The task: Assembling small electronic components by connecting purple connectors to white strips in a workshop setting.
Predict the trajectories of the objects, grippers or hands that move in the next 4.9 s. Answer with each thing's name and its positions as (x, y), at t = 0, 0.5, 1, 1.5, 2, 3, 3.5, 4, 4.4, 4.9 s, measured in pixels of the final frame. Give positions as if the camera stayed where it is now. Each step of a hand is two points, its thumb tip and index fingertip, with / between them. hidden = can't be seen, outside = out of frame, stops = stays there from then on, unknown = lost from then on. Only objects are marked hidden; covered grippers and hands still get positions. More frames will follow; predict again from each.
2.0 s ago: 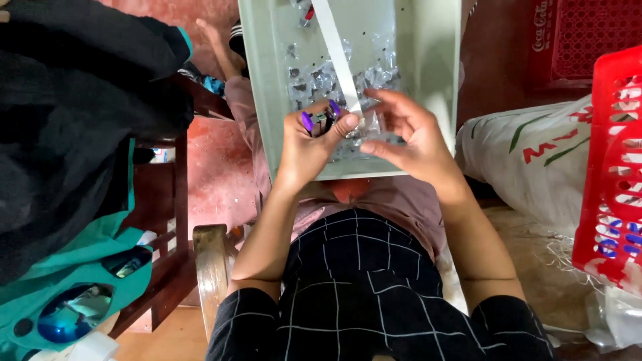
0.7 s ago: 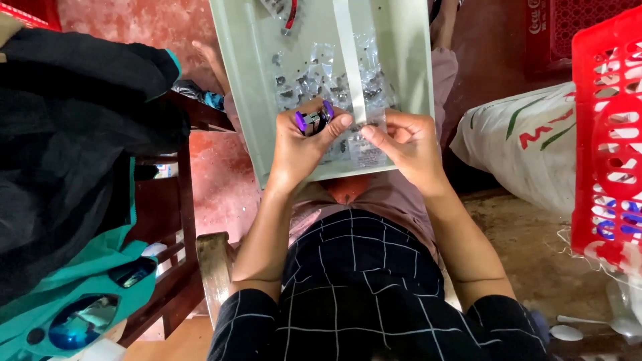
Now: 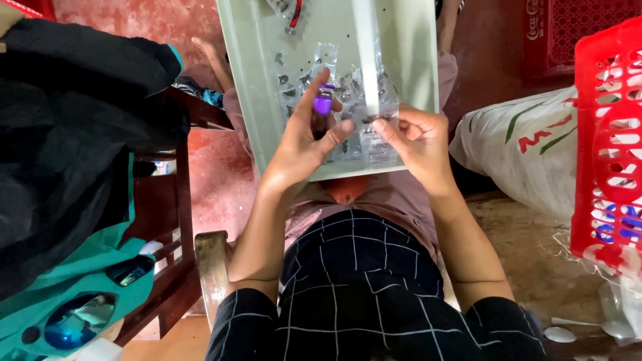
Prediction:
small purple stapler: (322, 108) (350, 124) (353, 128) (337, 117) (238, 109) (239, 126) (291, 135) (287, 116) (311, 121) (312, 121)
long white cardboard strip: (367, 54) (372, 50) (348, 55) (336, 53) (239, 68) (226, 59) (307, 50) (285, 47) (309, 54) (305, 45)
small clear packet of dark bits: (381, 130) (385, 121) (384, 126) (364, 113) (280, 120) hidden hidden hidden hidden hidden
small clear packet of dark bits: hidden hidden hidden hidden hidden (331, 75) (330, 117) (332, 132) (346, 120) (348, 124)
left hand: (348, 123)/(331, 84) (365, 145)/(358, 102) (366, 143)/(361, 113) (351, 130)/(340, 101) (270, 102)/(261, 114) (262, 119)/(254, 124) (309, 132)/(302, 133) (316, 112)/(304, 128) (343, 124)/(324, 136) (338, 116)/(324, 129)
right hand: (374, 123)/(372, 116) (378, 124)/(381, 120) (367, 142)/(374, 111) (356, 123)/(365, 100) (318, 116)/(317, 100) (328, 91)/(331, 83) (321, 126)/(327, 91) (346, 143)/(346, 135) (340, 134)/(346, 102) (338, 136)/(341, 124)

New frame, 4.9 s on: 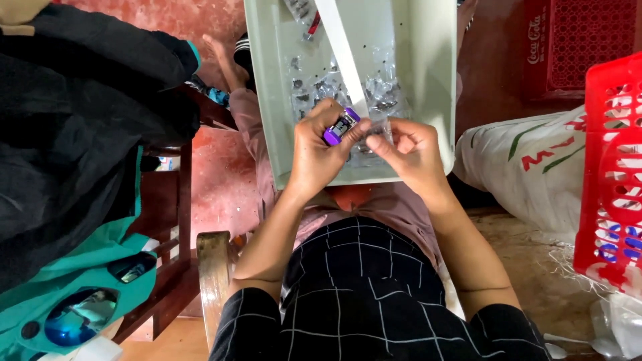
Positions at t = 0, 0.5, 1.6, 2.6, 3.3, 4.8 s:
small purple stapler: (341, 126) (321, 126) (348, 128) (359, 134) (298, 130) (282, 146)
long white cardboard strip: (342, 52) (352, 61) (369, 56) (354, 60) (302, 78) (315, 65)
small clear packet of dark bits: (375, 131) (374, 132) (383, 127) (391, 131) (350, 139) hidden
left hand: (368, 123)/(352, 135) (356, 122)/(350, 127) (360, 148)/(354, 106) (369, 145)/(367, 119) (335, 137)/(319, 129) (316, 135)/(311, 135)
right hand: (364, 143)/(367, 132) (368, 131)/(368, 124) (379, 130)/(380, 125) (369, 142)/(380, 119) (333, 150)/(341, 130) (354, 105)/(363, 97)

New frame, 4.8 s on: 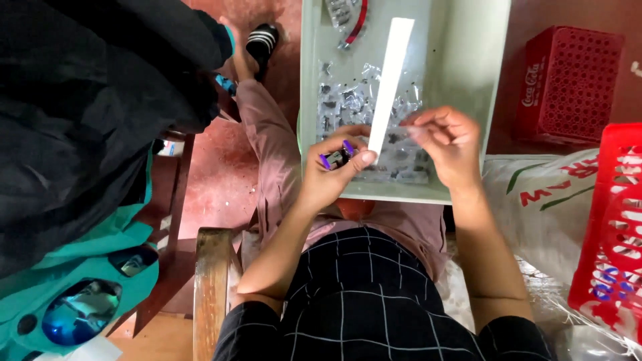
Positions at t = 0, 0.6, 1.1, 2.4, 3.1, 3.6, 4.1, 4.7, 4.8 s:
small purple stapler: (337, 157) (411, 171) (415, 150) (394, 152) (386, 151) (410, 151) (432, 169) (435, 164) (428, 154)
long white cardboard strip: (389, 84) (481, 94) (451, 74) (447, 90) (438, 86) (457, 85) (440, 98) (435, 119) (427, 107)
small clear packet of dark bits: (403, 131) (452, 157) (455, 162) (445, 162) (437, 162) (447, 157) (460, 169) (467, 169) (456, 156)
left hand: (376, 152)/(368, 151) (445, 164)/(440, 163) (450, 150)/(446, 152) (436, 153)/(431, 152) (426, 150)/(422, 150) (419, 172)/(419, 122) (447, 189)/(451, 159) (454, 180)/(455, 158) (442, 170)/(436, 141)
right hand: (408, 127)/(417, 121) (442, 157)/(443, 153) (494, 181)/(496, 175) (436, 161)/(437, 151) (428, 163)/(431, 153) (441, 158)/(447, 152) (447, 170)/(453, 165) (446, 171)/(458, 153) (445, 163)/(457, 143)

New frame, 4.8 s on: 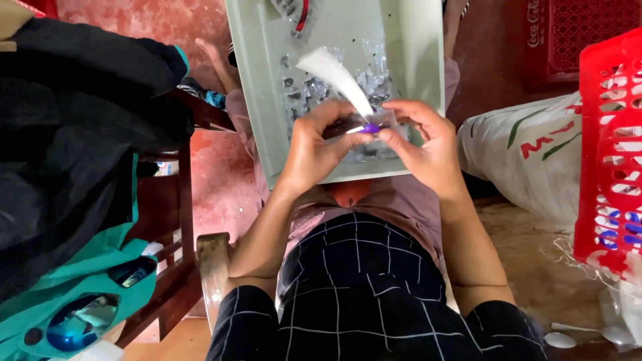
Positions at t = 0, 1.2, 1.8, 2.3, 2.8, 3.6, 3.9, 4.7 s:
small purple stapler: (356, 125) (206, 147) (265, 137) (305, 136) (312, 138) (284, 126) (303, 120) (297, 119)
long white cardboard strip: (341, 78) (189, 88) (284, 81) (337, 95) (341, 99) (290, 70) (309, 67) (296, 53)
small clear packet of dark bits: (384, 121) (251, 141) hidden hidden hidden hidden hidden hidden
small clear packet of dark bits: hidden hidden (325, 95) (363, 120) (362, 126) (328, 139) (349, 140) (339, 129)
left hand: (373, 139)/(360, 110) (232, 127)/(226, 126) (297, 125)/(286, 124) (337, 125)/(327, 129) (347, 131)/(335, 135) (313, 120)/(307, 123) (335, 114)/(328, 122) (328, 118)/(317, 123)
right hand: (375, 130)/(384, 108) (336, 112)/(331, 111) (320, 94)/(326, 81) (363, 118)/(365, 105) (361, 133)/(359, 123) (403, 124)/(405, 119) (368, 142)/(368, 136) (331, 148)/(338, 129)

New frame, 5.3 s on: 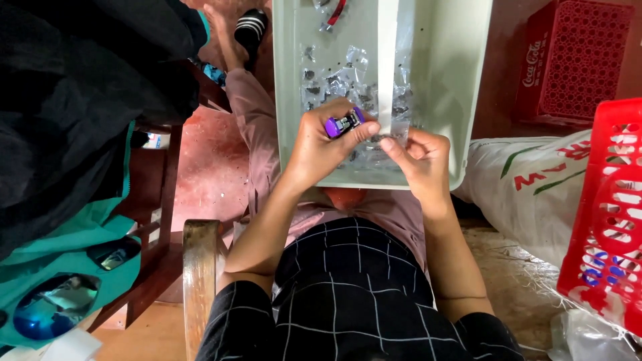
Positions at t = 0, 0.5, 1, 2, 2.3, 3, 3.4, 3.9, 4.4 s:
small purple stapler: (344, 123) (347, 124) (351, 123) (377, 140) (378, 137) (223, 105) (214, 122) (212, 126) (317, 129)
long white cardboard strip: (386, 62) (391, 62) (397, 62) (394, 99) (395, 115) (220, 45) (189, 61) (192, 68) (366, 94)
small clear packet of dark bits: (388, 138) (391, 139) (395, 139) (405, 139) (405, 135) (285, 95) (273, 114) (263, 121) hidden
small clear packet of dark bits: hidden hidden hidden hidden hidden hidden hidden (338, 77) (360, 112)
left hand: (380, 127)/(373, 125) (380, 125)/(375, 127) (381, 126)/(374, 127) (389, 154)/(396, 127) (389, 147)/(391, 125) (265, 86)/(250, 75) (239, 97)/(232, 98) (243, 106)/(237, 107) (345, 120)/(344, 118)
right hand: (386, 142)/(388, 134) (387, 143)/(390, 134) (385, 141)/(389, 132) (387, 156)/(401, 126) (390, 140)/(401, 123) (355, 111)/(355, 94) (330, 114)/(328, 110) (343, 76)/(339, 72) (365, 107)/(363, 103)

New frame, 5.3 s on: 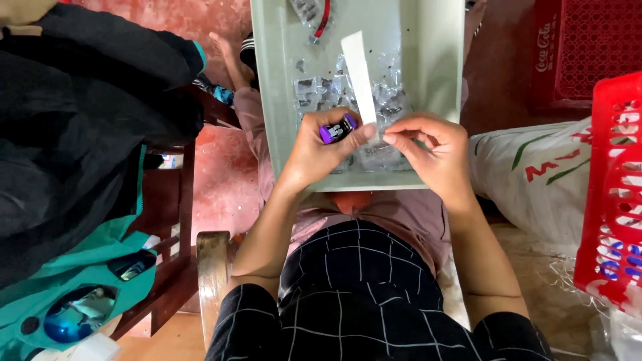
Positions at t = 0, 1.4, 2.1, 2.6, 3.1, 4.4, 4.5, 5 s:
small purple stapler: (337, 129) (320, 134) (328, 124) (357, 138) (361, 140) (182, 162) (178, 163) (229, 145)
long white cardboard strip: (360, 78) (356, 74) (383, 64) (372, 83) (367, 112) (161, 125) (158, 126) (231, 101)
small clear packet of dark bits: (379, 139) (370, 143) (385, 134) (389, 134) (390, 136) (240, 151) (236, 150) hidden
small clear packet of dark bits: hidden hidden hidden hidden hidden hidden (308, 106) (326, 92)
left hand: (377, 134)/(365, 134) (356, 128)/(353, 130) (344, 141)/(343, 103) (368, 156)/(363, 119) (373, 155)/(370, 129) (197, 136)/(199, 141) (195, 136)/(198, 141) (259, 131)/(251, 140)
right hand: (382, 136)/(386, 132) (366, 142)/(367, 137) (380, 134)/(384, 127) (382, 140)/(386, 136) (377, 152)/(385, 124) (308, 123)/(312, 104) (309, 118)/(311, 102) (327, 82)/(325, 76)

